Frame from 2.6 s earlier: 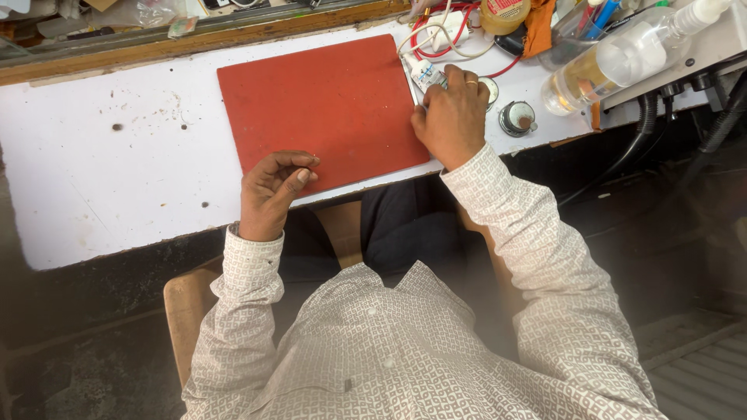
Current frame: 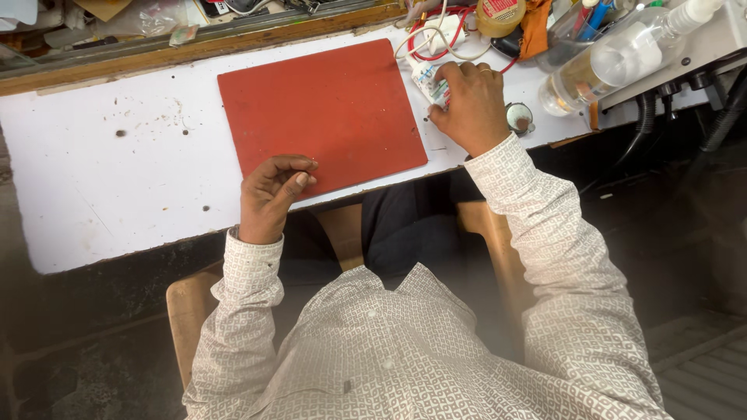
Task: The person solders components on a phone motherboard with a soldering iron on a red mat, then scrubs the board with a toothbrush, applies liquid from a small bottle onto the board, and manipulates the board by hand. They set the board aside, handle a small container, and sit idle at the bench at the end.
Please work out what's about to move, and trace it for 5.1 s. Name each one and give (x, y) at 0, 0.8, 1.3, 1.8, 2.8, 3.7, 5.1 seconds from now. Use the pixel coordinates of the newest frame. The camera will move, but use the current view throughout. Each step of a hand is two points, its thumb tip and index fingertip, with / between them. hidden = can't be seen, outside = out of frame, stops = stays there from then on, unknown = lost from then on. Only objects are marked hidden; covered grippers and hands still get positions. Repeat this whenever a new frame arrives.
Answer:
small round metal container with pale top: (481, 96) (481, 96) (477, 99) (490, 85) (486, 80) (491, 73) (489, 78)
right hand: (436, 110)/(444, 78) outside (466, 112)/(475, 88) (476, 91)/(479, 81) (470, 50)/(489, 24) (482, 74)/(487, 52) (487, 150)/(482, 139)

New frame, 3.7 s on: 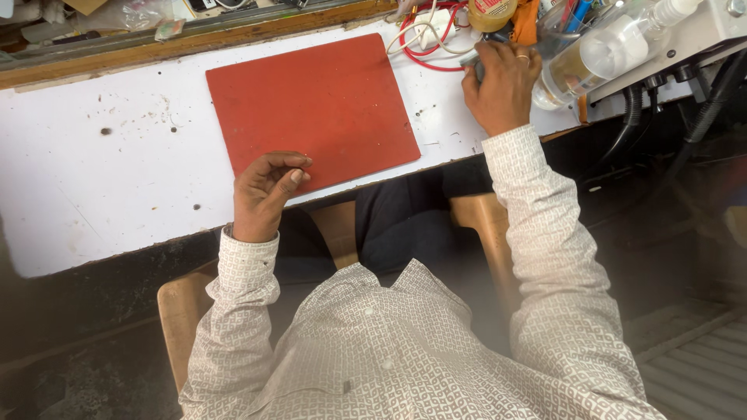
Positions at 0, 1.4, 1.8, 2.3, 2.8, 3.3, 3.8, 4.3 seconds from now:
small round metal container with pale top: (482, 70) (480, 76) (480, 76) (483, 75) (494, 76) (503, 69) (509, 64) (509, 64)
left hand: (298, 173)/(299, 162) (293, 170)/(294, 161) (293, 171)/(294, 162) (294, 172)/(295, 162) (294, 173)/(295, 163) (294, 172)/(295, 162) (298, 174)/(298, 164) (263, 183)/(263, 179)
right hand: (474, 71)/(478, 49) (479, 148)/(474, 136) (497, 69)/(502, 64) (477, 86)/(488, 79) (482, 78)/(496, 75) (495, 65)/(497, 60) (385, 219)/(387, 214) (484, 183)/(496, 163)

